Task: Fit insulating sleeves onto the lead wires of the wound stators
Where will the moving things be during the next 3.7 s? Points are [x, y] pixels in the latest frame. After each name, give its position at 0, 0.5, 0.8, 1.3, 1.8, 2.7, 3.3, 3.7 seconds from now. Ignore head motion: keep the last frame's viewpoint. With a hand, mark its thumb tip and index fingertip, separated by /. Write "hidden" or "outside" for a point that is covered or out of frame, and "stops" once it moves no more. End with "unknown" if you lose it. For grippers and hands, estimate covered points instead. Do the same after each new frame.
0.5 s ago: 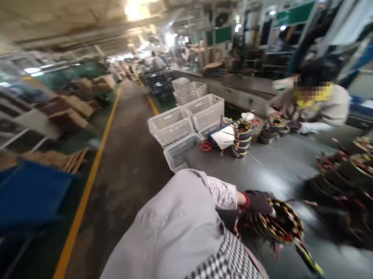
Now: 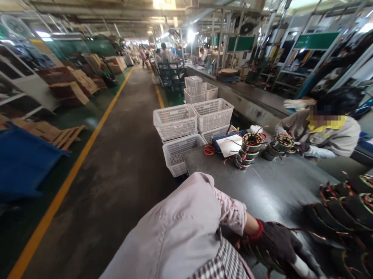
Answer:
wound stator with lead wires: [274, 250] [290, 250] [291, 253] [298, 256] [284, 246] [282, 240] [284, 244] [284, 243]
left hand: outside [305, 248]/[298, 238] [308, 254]/[300, 242] [314, 270]/[306, 253] [293, 243]/[291, 225] [288, 244]/[286, 235] [296, 250]/[288, 232] [293, 248]/[286, 232]

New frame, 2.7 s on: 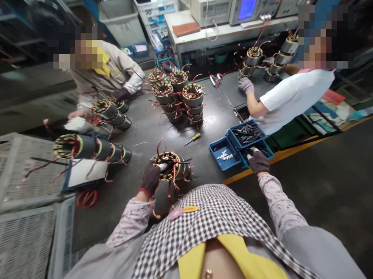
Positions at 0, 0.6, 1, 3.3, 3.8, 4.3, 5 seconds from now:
wound stator with lead wires: [167, 166] [169, 166] [168, 166] hidden [177, 160] [176, 163] [172, 168]
black insulating sleeve: hidden hidden [253, 152] [195, 166] [193, 161] [198, 166] hidden
right hand: [247, 155]/[247, 154] [246, 156]/[246, 154] [248, 155]/[248, 151] [195, 169]/[191, 172] unknown

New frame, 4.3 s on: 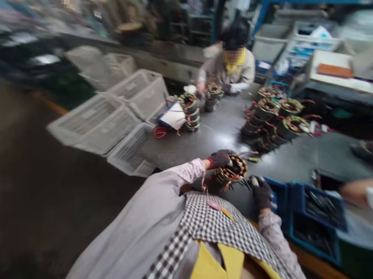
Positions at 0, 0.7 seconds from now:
right hand: [249, 178]/[244, 180] [241, 165]/[241, 167]

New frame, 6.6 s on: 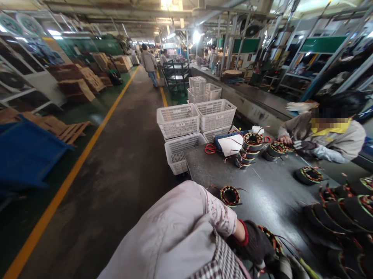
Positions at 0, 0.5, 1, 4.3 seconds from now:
wound stator with lead wires: hidden hidden [256, 250] [253, 240]
left hand: [263, 270]/[262, 263] [251, 257]/[249, 254] unknown

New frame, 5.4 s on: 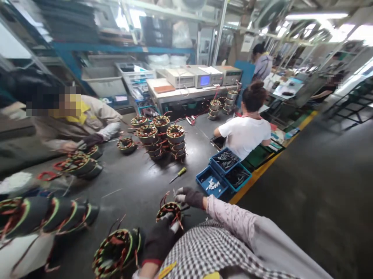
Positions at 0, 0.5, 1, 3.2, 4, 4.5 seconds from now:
left hand: [172, 224]/[177, 219] [168, 225]/[174, 221] [174, 213]/[175, 207] [189, 221]/[177, 226] stops
right hand: [171, 205]/[172, 207] [169, 213]/[167, 212] [171, 215]/[172, 213] unknown

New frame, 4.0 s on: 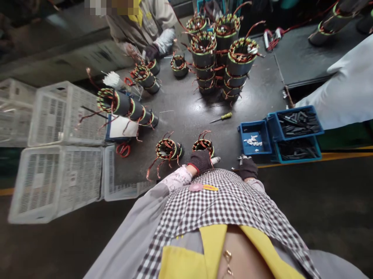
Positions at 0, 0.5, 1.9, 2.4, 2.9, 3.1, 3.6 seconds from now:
wound stator with lead wires: [203, 150] [202, 149] [192, 149] [159, 147] stops
left hand: [218, 159]/[207, 158] [217, 159]/[207, 158] [189, 149]/[186, 145] [167, 158]/[163, 153] [203, 163]/[205, 152] [206, 163]/[207, 153] [209, 160]/[208, 155]
right hand: [241, 161]/[241, 159] [232, 171]/[231, 169] [247, 142]/[245, 141] [210, 152]/[212, 148] [211, 154]/[209, 153] [210, 147]/[209, 149] [210, 149]/[211, 147]

